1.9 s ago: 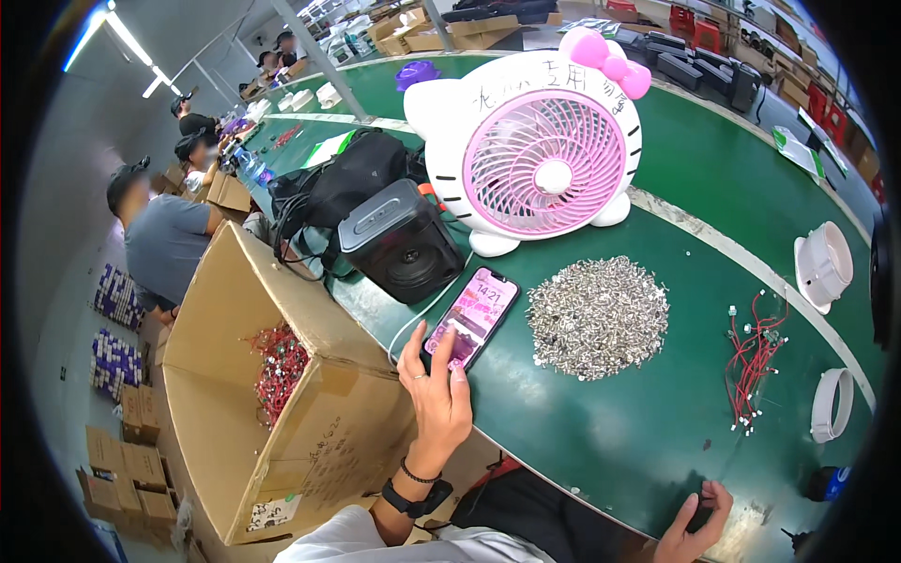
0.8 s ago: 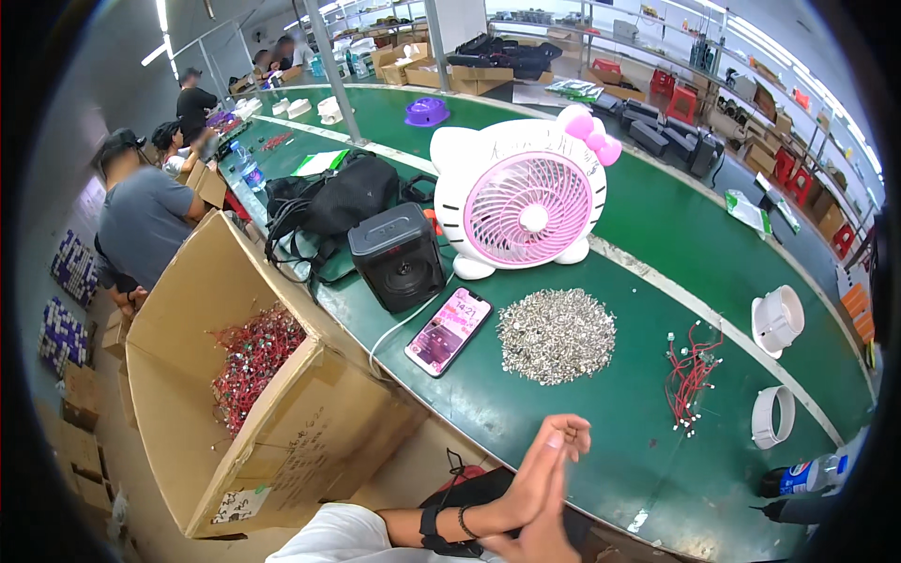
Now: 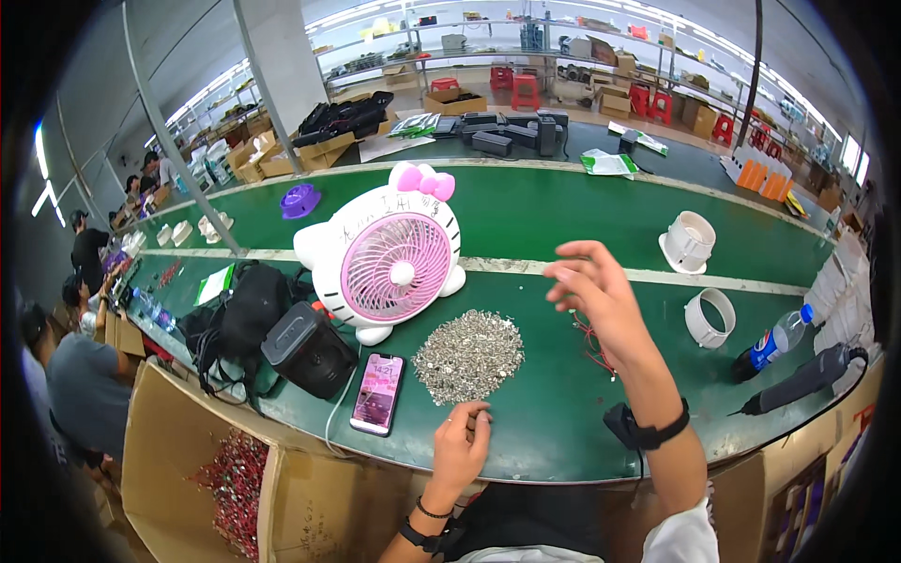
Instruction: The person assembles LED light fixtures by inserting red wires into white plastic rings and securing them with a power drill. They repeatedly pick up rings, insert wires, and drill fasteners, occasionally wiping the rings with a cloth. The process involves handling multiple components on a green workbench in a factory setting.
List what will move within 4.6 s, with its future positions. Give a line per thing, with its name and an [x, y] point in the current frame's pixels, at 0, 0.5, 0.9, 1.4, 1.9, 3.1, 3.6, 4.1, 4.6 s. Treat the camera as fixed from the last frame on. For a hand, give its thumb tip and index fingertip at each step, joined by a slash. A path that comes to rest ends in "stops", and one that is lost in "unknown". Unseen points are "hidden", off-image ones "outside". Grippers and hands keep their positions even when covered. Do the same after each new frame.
white plastic ring: hidden hidden hidden [545, 196] [592, 455] [570, 398] stops
black electric screwdriver: [802, 383] [802, 383] [802, 383] [802, 383] [802, 383] [699, 415] [690, 417] [691, 427] [700, 435]
red wire with connector: hidden hidden hidden hidden [538, 480] [554, 483] stops
left hand: [484, 415]/[485, 406] [487, 416]/[489, 406] [496, 421]/[495, 405] [492, 421]/[489, 403] [551, 475]/[559, 456] [579, 447]/[589, 429] stops
right hand: [561, 269]/[561, 254] [515, 254]/[521, 245] [423, 214]/[418, 205] [544, 195]/[560, 202] [622, 427]/[625, 422] [664, 410]/[678, 378] [666, 410]/[657, 383] [663, 418]/[656, 394] [684, 422]/[675, 395]

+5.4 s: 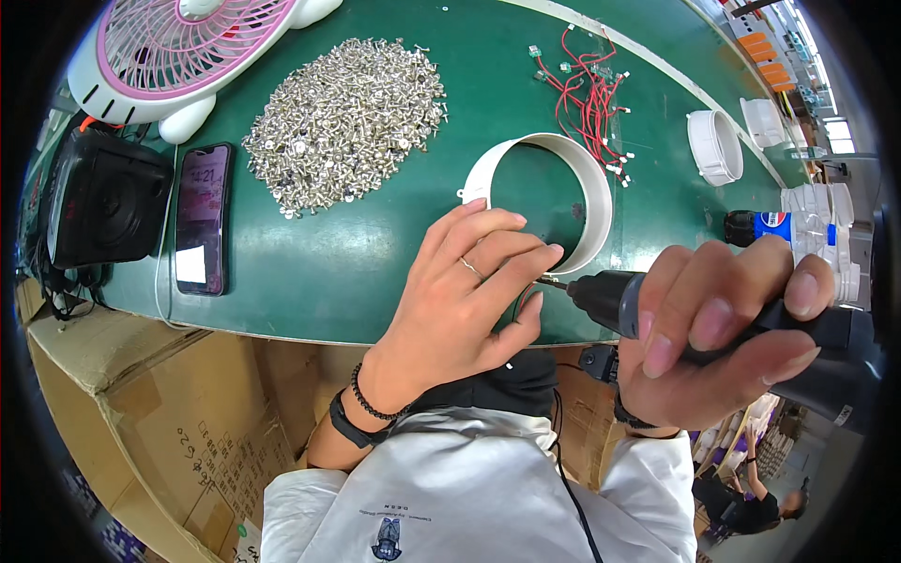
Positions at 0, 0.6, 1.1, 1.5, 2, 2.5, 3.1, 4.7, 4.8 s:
white plastic ring: [538, 203] [538, 201] [543, 205] [546, 208] [570, 219] [590, 218] [717, 233] [739, 279] [731, 272]
black electric screwdriver: [746, 331] [747, 328] [767, 333] [764, 324] [859, 357] stops
red wire with connector: [518, 312] [505, 359] [509, 340] [513, 334] [532, 341] [605, 357] [713, 202] hidden hidden
white plastic fan impeller: hidden hidden hidden outside outside outside outside [643, 284] [673, 344]
left hand: [525, 293]/[553, 256] [535, 286]/[551, 257] [538, 288]/[552, 259] [530, 280]/[551, 261] [510, 276]/[548, 231] [585, 302]/[620, 279] [645, 238]/[681, 186] [726, 420]/[763, 377] [713, 453]/[759, 407]
right hand: [804, 388]/[794, 291] [803, 385]/[801, 281] [783, 347]/[796, 226] [857, 368]/[858, 276] [649, 242]/[699, 206] [552, 280]/[578, 262] [652, 266]/[676, 267] [678, 278]/[715, 290] [675, 275]/[713, 286]

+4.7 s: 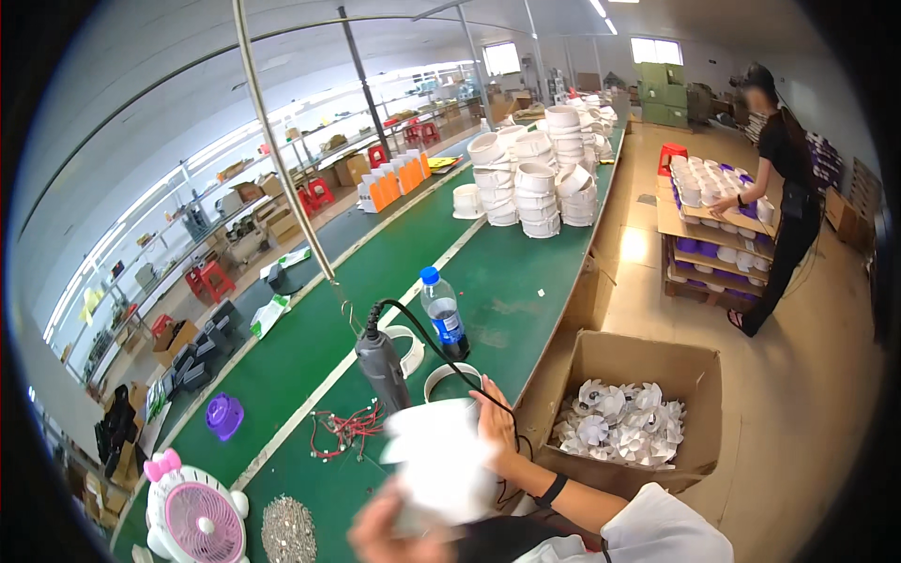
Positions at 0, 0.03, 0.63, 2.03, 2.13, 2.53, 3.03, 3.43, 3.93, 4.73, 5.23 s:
white plastic fan impeller: [441, 459] [498, 444] hidden hidden hidden hidden hidden hidden hidden hidden hidden
white plastic ring: [405, 349] [405, 349] [405, 349] [405, 349] [405, 349] [398, 351] [375, 362] [372, 362] [332, 335] [192, 444] [209, 439]
left hand: [398, 504]/[361, 489] [467, 498]/[419, 472] [413, 476]/[410, 472] [276, 407]/[271, 397] [278, 407]/[274, 394] [386, 377]/[387, 357] [378, 383]/[381, 374] [365, 387]/[367, 380] [341, 370]/[338, 364] [196, 442]/[195, 441] [201, 442]/[198, 441]
right hand: [461, 422]/[481, 389] [459, 423]/[478, 390] [471, 420]/[483, 386] [492, 417]/[503, 386] [486, 419]/[496, 386] [477, 423]/[485, 392] [464, 429]/[477, 399] [462, 431]/[477, 401] [481, 424]/[497, 397] [486, 423]/[488, 397] [484, 420]/[484, 397]

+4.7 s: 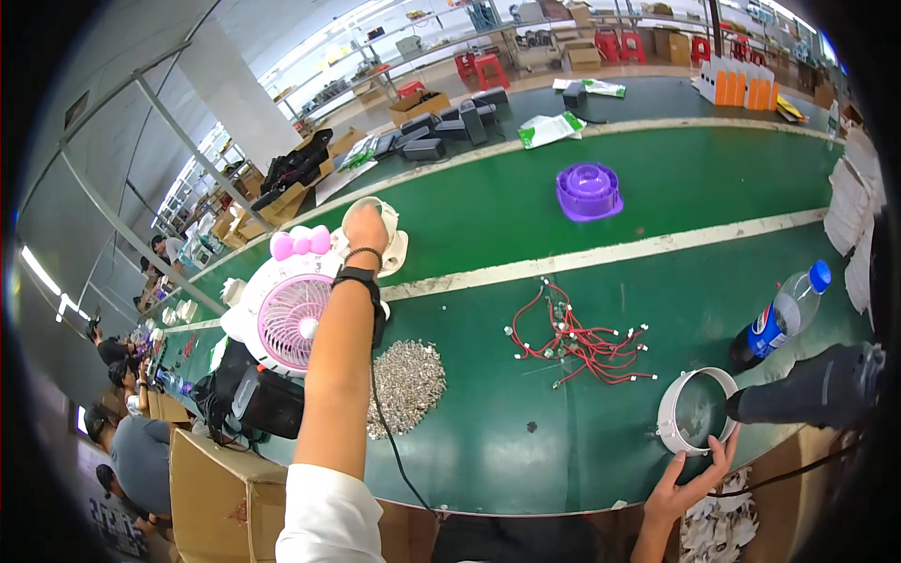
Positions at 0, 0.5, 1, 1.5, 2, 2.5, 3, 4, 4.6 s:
black electric screwdriver: [811, 393] [811, 393] [811, 393] [811, 393] [811, 393] [811, 393] [811, 393] [658, 468] [627, 462]
white plastic ring: [372, 224] [396, 229] [406, 228] [421, 228] [431, 223] [449, 233] stops
white plastic ring: hidden hidden hidden hidden hidden [401, 225] [392, 166] [505, 424] [507, 427]
white plastic fan impeller: hidden hidden hidden hidden hidden hidden [392, 159] [505, 422] [508, 426]
left hand: [382, 218]/[382, 216] [388, 221]/[386, 218] [402, 226]/[399, 221] [414, 227]/[420, 219] [432, 224]/[436, 215] [405, 226]/[401, 224] [405, 180]/[401, 177] [512, 479]/[508, 468] [514, 480]/[511, 469]
right hand: [689, 458]/[718, 440] [692, 457]/[718, 439] [692, 459]/[720, 440] [693, 457]/[720, 438] [693, 457]/[718, 439] [692, 459]/[721, 442] [682, 452]/[731, 437] [509, 479]/[547, 452] [469, 460]/[496, 444]

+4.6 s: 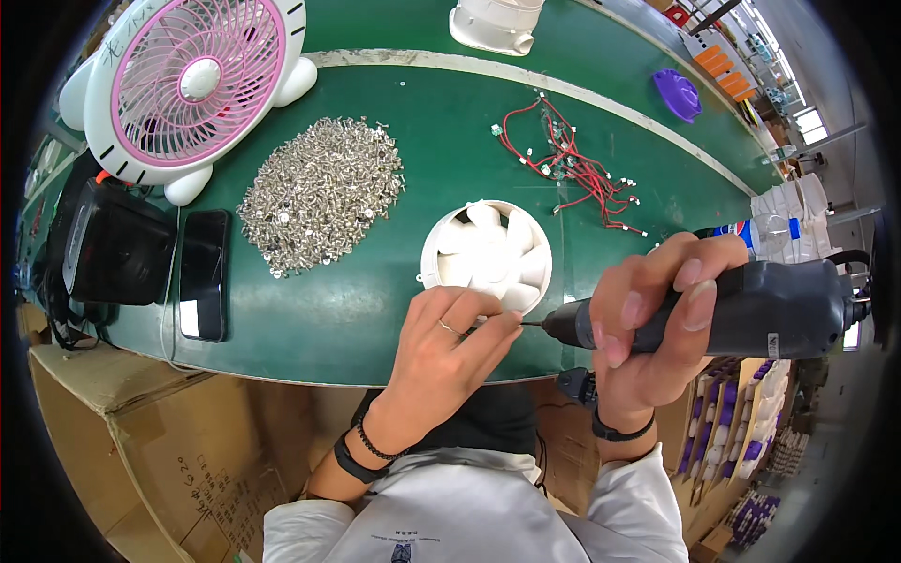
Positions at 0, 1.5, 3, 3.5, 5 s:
black electric screwdriver: [718, 311] [712, 342] [815, 309] stops
white plastic ring: [486, 260] [487, 259] [483, 260] [535, 280] [566, 333]
white plastic fan impeller: [487, 259] [488, 258] [484, 257] [536, 282] [568, 342]
left hand: [507, 337]/[516, 321] [485, 336]/[508, 315] [491, 333]/[506, 318] [629, 168]/[606, 127] [486, 299]/[487, 296]
right hand: [708, 298]/[683, 272] [679, 338]/[660, 298] [576, 316]/[625, 284] [586, 315]/[624, 288] [567, 343]/[588, 290]

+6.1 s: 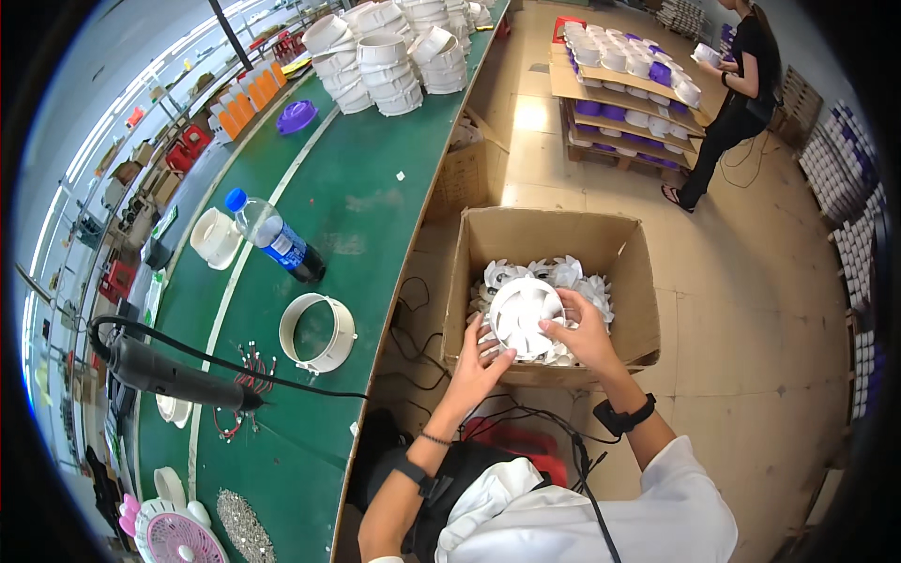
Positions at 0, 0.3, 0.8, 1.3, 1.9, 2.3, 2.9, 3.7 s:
white plastic ring: [527, 315] [519, 308] [500, 352] [162, 385] [181, 347] [183, 337] [183, 314] [189, 297]
left hand: [513, 353]/[483, 317] [511, 321]/[488, 312] [488, 379]/[455, 343] [144, 406]/[158, 409] [166, 359]/[173, 365] [185, 329]/[162, 334] [195, 311]/[165, 305] [204, 292]/[172, 289]
right hand: [542, 327]/[552, 297] [530, 318]/[547, 296] [533, 336]/[537, 307] [431, 283]/[424, 282] [417, 286]/[416, 274] [396, 285]/[404, 280] [444, 283]/[443, 273] [424, 289]/[429, 278]

